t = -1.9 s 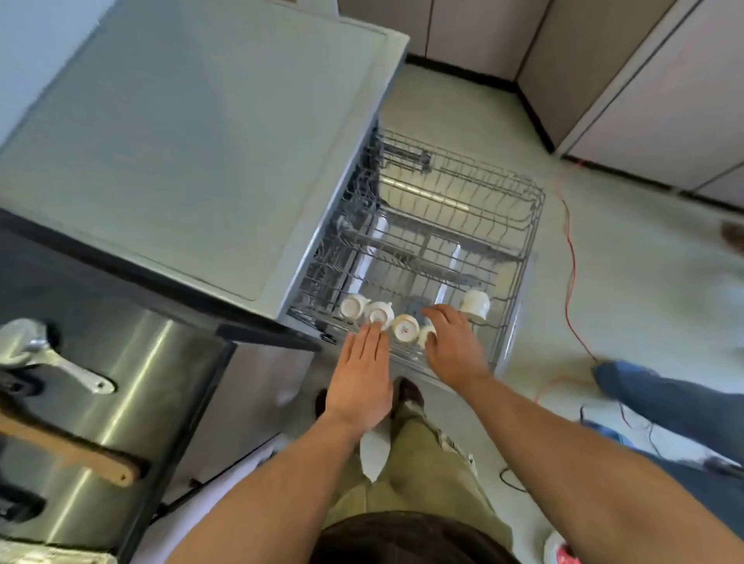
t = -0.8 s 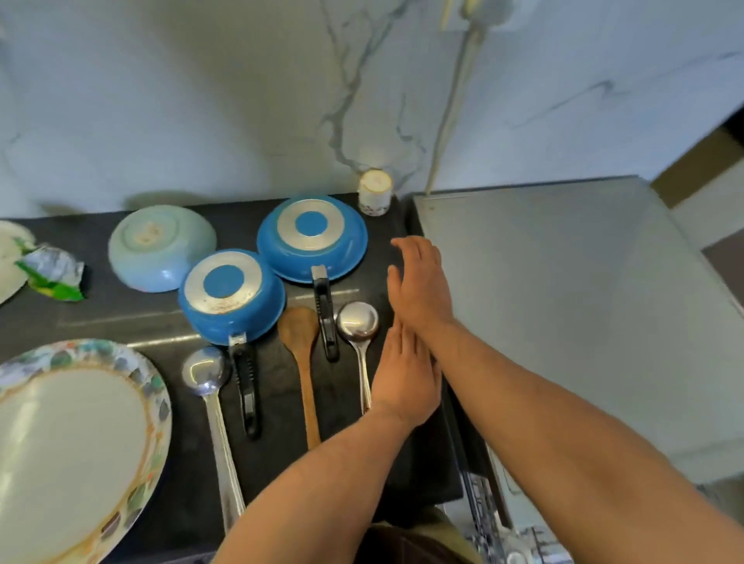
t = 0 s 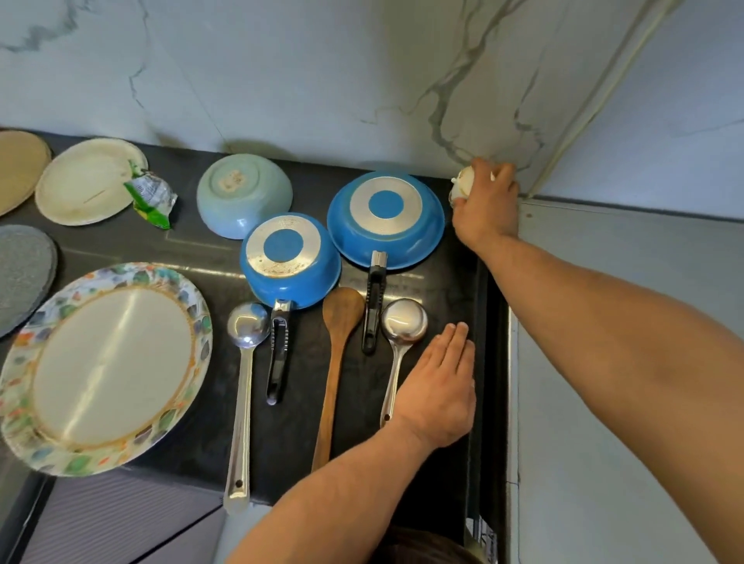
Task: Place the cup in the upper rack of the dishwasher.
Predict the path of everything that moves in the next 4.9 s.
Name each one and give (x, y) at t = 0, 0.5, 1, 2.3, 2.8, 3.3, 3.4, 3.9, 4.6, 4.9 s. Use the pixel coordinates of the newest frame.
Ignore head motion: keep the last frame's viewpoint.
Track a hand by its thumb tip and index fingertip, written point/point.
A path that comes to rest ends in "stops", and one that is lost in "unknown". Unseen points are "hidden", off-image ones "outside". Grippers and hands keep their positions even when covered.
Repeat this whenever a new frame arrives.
white patterned cup with tan base: (466, 185) (542, 351) outside outside outside outside outside outside outside outside
left hand: (472, 379)/(466, 337) (499, 480)/(510, 427) outside outside outside outside outside outside outside outside
right hand: (462, 202)/(477, 165) (517, 362)/(574, 337) outside outside outside outside outside outside outside outside

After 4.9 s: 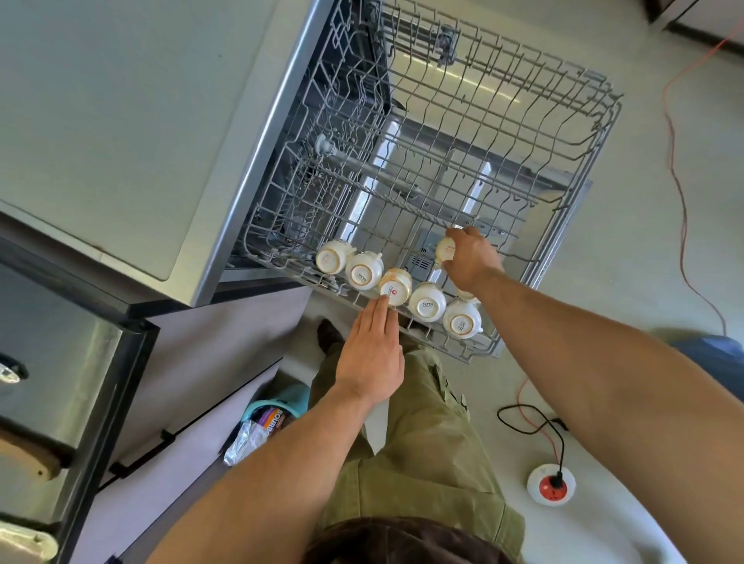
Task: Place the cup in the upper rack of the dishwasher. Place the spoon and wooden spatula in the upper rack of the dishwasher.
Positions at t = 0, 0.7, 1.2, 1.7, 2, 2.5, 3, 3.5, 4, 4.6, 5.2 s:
white patterned cup with tan base: (449, 250) (448, 265) (425, 267) (432, 262) stops
short steel serving spoon: outside outside outside outside outside outside outside outside outside (14, 321) (200, 224)
left hand: (400, 343)/(390, 304) (401, 339)/(389, 300) (403, 338)/(393, 302) (378, 334)/(369, 294) (341, 357)/(335, 315) (223, 361)/(203, 308) (6, 343)/outside outside outside (14, 418)/outside (223, 330)/(190, 267)
right hand: (449, 265)/(450, 232) (448, 289)/(451, 248) (446, 285)/(424, 242) (453, 293)/(434, 261) (446, 314)/(433, 267) (281, 318)/(283, 270) outside outside outside (20, 350)/(41, 325) (240, 264)/(226, 264)

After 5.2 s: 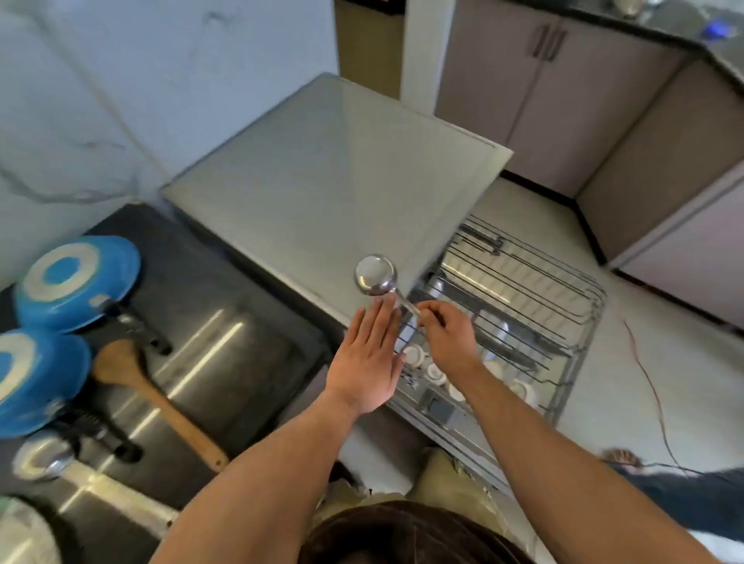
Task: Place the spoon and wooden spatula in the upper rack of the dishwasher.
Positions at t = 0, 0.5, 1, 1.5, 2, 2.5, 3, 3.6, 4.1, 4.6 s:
short steel serving spoon: (394, 291) (538, 304) (529, 291) stops
wooden spatula: (155, 398) (155, 398) (155, 398) (155, 398) (155, 398) (155, 398) (155, 398) (171, 393) (297, 322) (486, 313)
left hand: (404, 351)/(394, 309) (507, 359)/(506, 328) (478, 373)/(470, 348) (476, 371)/(465, 345) (474, 356)/(461, 327) (411, 327)/(397, 286) (181, 373)/(131, 352) (135, 419)/(112, 396) (290, 370)/(266, 336) (451, 370)/(443, 332)
right hand: (426, 313)/(418, 311) (562, 325)/(551, 312) (560, 309)/(550, 298) (561, 311)/(558, 302) (544, 318)/(531, 302) (448, 300)/(435, 285) (204, 333)/(189, 327) (136, 400)/(156, 388) (280, 330)/(297, 330) (480, 317)/(489, 323)

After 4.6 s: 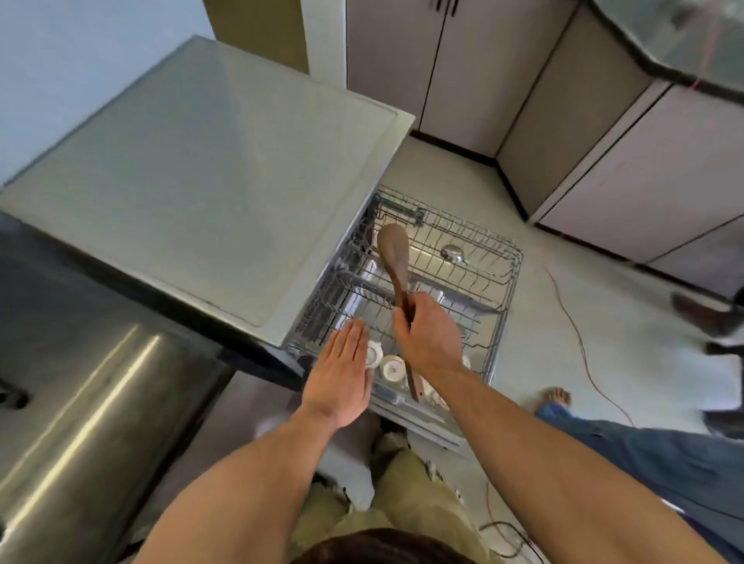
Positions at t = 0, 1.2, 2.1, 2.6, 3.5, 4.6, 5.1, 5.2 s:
wooden spatula: (402, 297) (402, 224) (409, 231) stops
long steel ladle: outside outside outside outside outside outside (379, 293) (409, 291)
left hand: (373, 362)/(362, 322) (381, 321)/(365, 302) (383, 326)/(368, 300) (334, 359)/(322, 316) unknown
right hand: (394, 303)/(405, 308) (417, 238)/(410, 227) (432, 273)/(417, 243) (365, 322)/(358, 286) outside outside/(4, 484) (404, 317)/(393, 304) (438, 314)/(429, 302)

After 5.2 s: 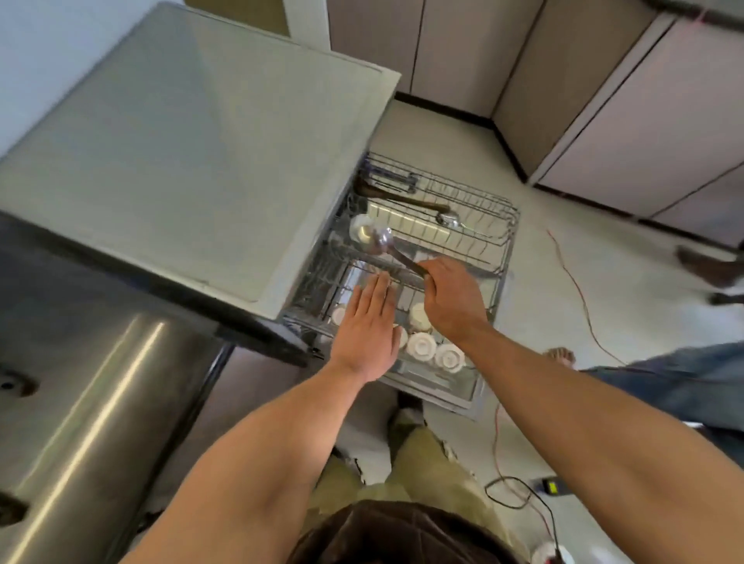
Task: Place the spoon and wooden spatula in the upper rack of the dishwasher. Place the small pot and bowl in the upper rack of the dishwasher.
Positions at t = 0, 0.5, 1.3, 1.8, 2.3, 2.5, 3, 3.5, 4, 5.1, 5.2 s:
long steel ladle: (401, 257) (427, 234) (379, 223) (386, 227) stops
shallow blue frying pan: outside outside outside outside outside outside outside outside (251, 174) (351, 244) (348, 245)
left hand: (398, 321)/(386, 282) (389, 300)/(372, 276) (365, 301)/(345, 280) (362, 289)/(351, 256) (141, 369)/(101, 342) (75, 399)/(31, 389) (23, 403)/outside (85, 402)/(44, 393) (322, 341)/(301, 299) (379, 322)/(357, 299) (373, 326)/(352, 302)
right hand: (431, 277)/(422, 266) (451, 243)/(432, 221) (401, 220)/(380, 209) (371, 251)/(369, 259) (126, 315)/(124, 318) (11, 350)/(8, 352) outside (47, 334)/(53, 318) (323, 269)/(331, 248) (409, 264)/(405, 258) (403, 265)/(400, 257)

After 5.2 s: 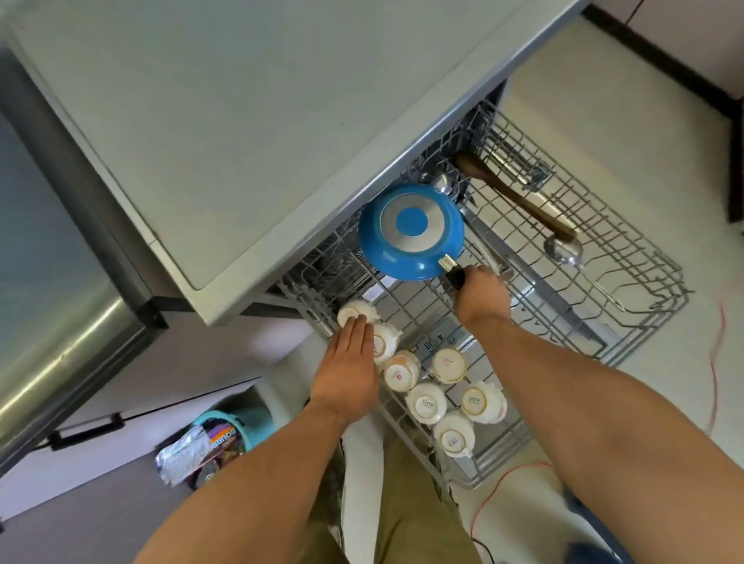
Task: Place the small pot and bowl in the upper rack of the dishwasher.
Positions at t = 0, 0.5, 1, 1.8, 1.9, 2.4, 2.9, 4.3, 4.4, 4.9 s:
small blue saucepan: outside outside outside outside outside outside outside (518, 262) (529, 260) (525, 266)
left hand: (377, 360)/(366, 317) (369, 361)/(359, 317) (286, 360)/(280, 292) outside outside outside outside (391, 379)/(382, 340) (390, 381)/(380, 342) (389, 375)/(379, 336)
right hand: (462, 294)/(465, 281) (455, 293)/(459, 284) (351, 329)/(352, 325) outside outside outside outside/(23, 294) (536, 341)/(546, 330) (538, 340)/(549, 330) (555, 350)/(570, 338)

